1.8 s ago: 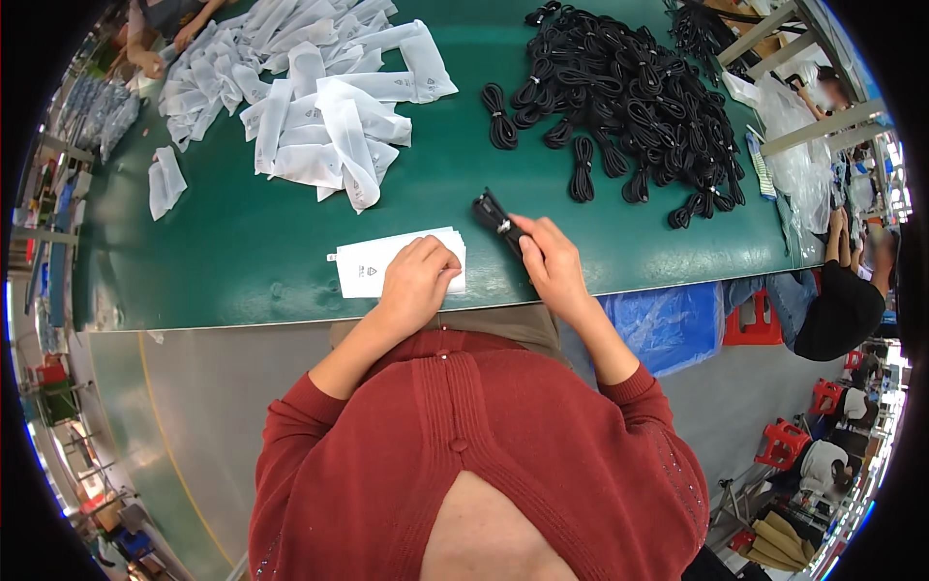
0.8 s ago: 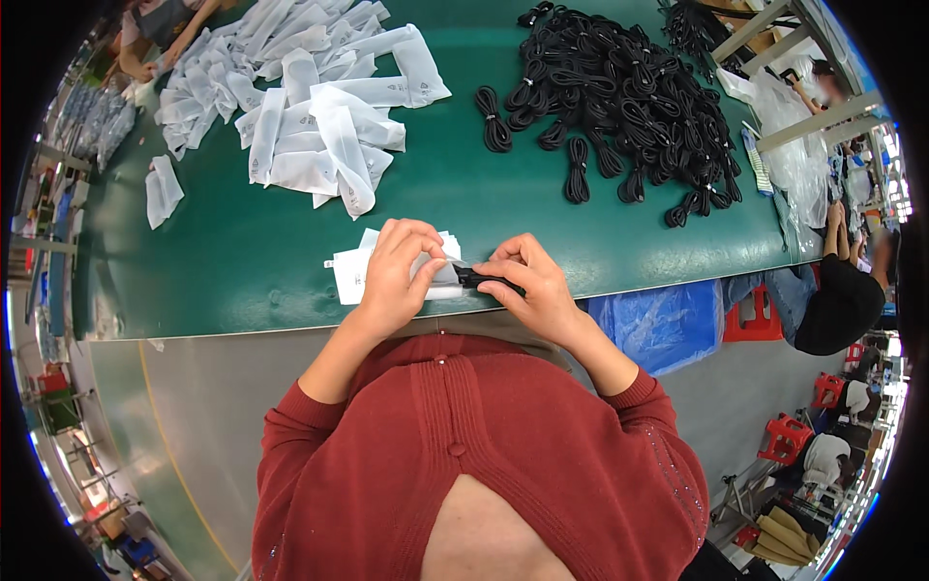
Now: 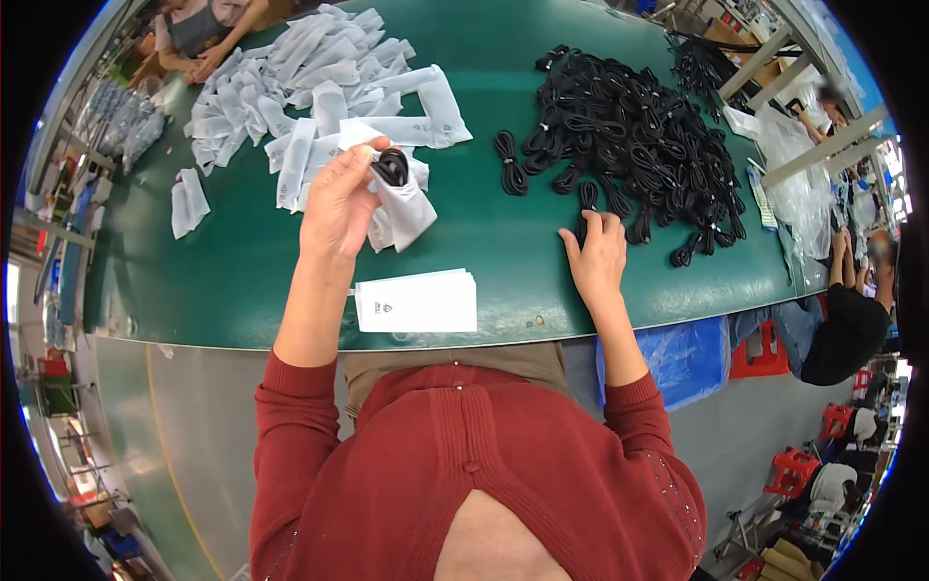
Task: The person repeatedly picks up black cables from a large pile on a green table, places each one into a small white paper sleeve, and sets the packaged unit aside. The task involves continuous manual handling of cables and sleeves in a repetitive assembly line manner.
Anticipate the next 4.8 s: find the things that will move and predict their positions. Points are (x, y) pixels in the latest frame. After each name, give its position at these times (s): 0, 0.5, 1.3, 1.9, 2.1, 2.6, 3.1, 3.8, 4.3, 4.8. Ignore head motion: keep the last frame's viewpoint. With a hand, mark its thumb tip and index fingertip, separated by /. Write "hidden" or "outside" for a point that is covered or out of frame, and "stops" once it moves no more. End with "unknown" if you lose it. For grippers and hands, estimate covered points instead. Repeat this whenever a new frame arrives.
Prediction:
coiled black cable: (588, 205) (569, 214) (500, 297) (499, 299) (451, 223) hidden hidden hidden hidden hidden
coiled black cable: (509, 163) (509, 163) (509, 163) (509, 163) (509, 163) (514, 188) (507, 302) (477, 293) hidden hidden
white sleeve: (395, 199) (344, 144) (370, 177) (370, 177) (370, 177) hidden hidden hidden hidden hidden
white sleeve: (417, 302) (417, 302) (409, 303) (457, 306) (438, 242) (341, 136) stops
white sleeve: hidden hidden hidden hidden (421, 301) (421, 301) (414, 300) (415, 284) (406, 274) (490, 219)
left hand: (360, 150)/(382, 142) (297, 86)/(310, 84) (456, 302)/(453, 298) (459, 294)/(456, 290) (419, 217)/(418, 213) (457, 312)/(457, 296) (454, 301)/(450, 298) (457, 287)/(450, 280) (415, 216)/(425, 217) (311, 146)/(315, 146)
right hand: (569, 232)/(588, 211) (576, 235)/(582, 210) (514, 309)/(510, 284) (486, 304)/(484, 285) (489, 243)/(494, 213) (519, 204)/(525, 189) (538, 321)/(528, 300) (492, 309)/(483, 282) (438, 263)/(428, 233) (512, 165)/(513, 170)

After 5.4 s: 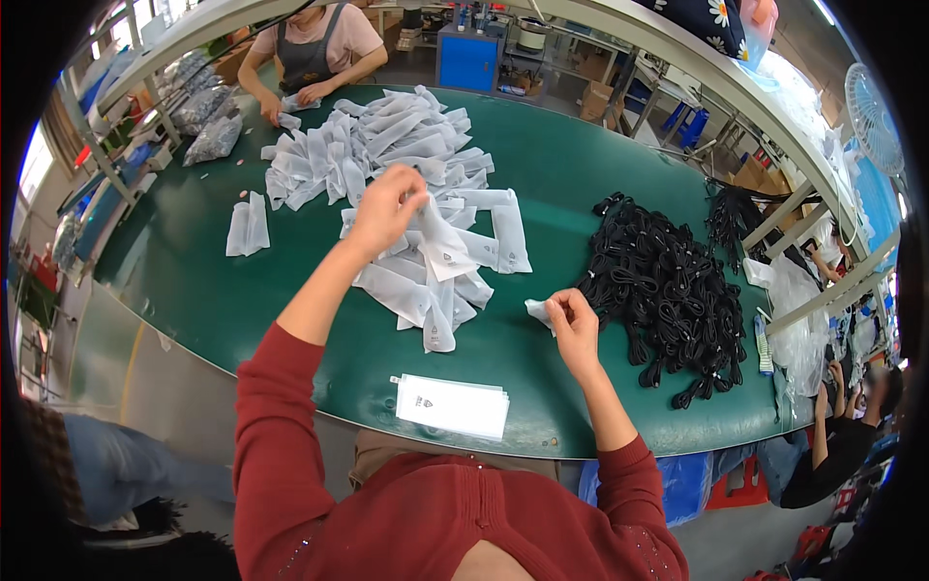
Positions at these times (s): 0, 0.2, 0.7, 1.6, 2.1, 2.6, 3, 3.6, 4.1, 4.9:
coiled black cable: hidden hidden hidden hidden hidden (564, 308) (550, 345) (525, 415) (517, 434) hidden
white sleeve: (443, 241) (462, 245) (428, 241) hidden hidden hidden hidden hidden hidden hidden
white sleeve: (540, 311) (537, 309) (521, 298) hidden hidden hidden hidden hidden hidden hidden
white sleeve: (451, 407) (451, 407) (451, 407) (451, 407) (451, 407) (451, 407) (451, 407) (446, 400) (464, 403) (451, 271)
pile of white sleeved cables: (392, 186) (392, 186) (392, 186) (384, 176) (369, 170) (383, 192) stops
left hand: (419, 193)/(414, 189) (432, 186)/(428, 180) (446, 182)/(444, 174) (419, 312)/(430, 283) (358, 239)/(358, 213) (373, 271)/(368, 251) (486, 415)/(489, 404) (481, 402)/(477, 399) (490, 414)/(488, 412) (454, 295)/(455, 278)
right hand: (548, 301)/(550, 305) (547, 285)/(549, 288) (525, 267)/(531, 269) (420, 250)/(434, 223) (458, 252)/(472, 232) (559, 344)/(568, 316) (555, 365)/(565, 344) (534, 434)/(540, 411) (522, 428)/(510, 425) (590, 347)/(606, 337)

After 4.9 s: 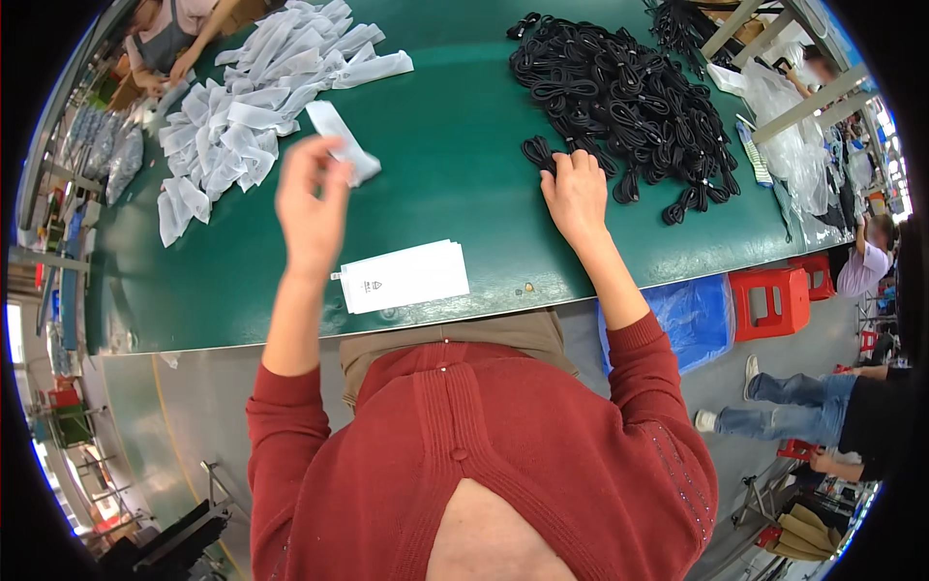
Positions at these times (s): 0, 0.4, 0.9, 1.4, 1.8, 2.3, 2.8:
coiled black cable: (540, 154) (508, 234) (488, 280) (490, 286) hidden hidden hidden
coiled black cable: (557, 186) (557, 186) (557, 186) (557, 186) (557, 186) (557, 186) (528, 229)
white sleeve: (405, 276) (405, 276) (397, 278) (409, 265) (420, 272) (336, 167) (316, 154)
left hand: (346, 163)/(341, 145) (451, 273)/(445, 267) (444, 269)/(438, 268) (445, 281)/(440, 277) (440, 272)/(433, 267) (281, 141)/(285, 128) (457, 271)/(455, 262)
right hand: (545, 175)/(559, 159) (521, 247)/(521, 227) (504, 292)/(497, 271) (500, 272)/(482, 281) (467, 297)/(458, 279) (543, 185)/(551, 160) (552, 222)/(537, 203)

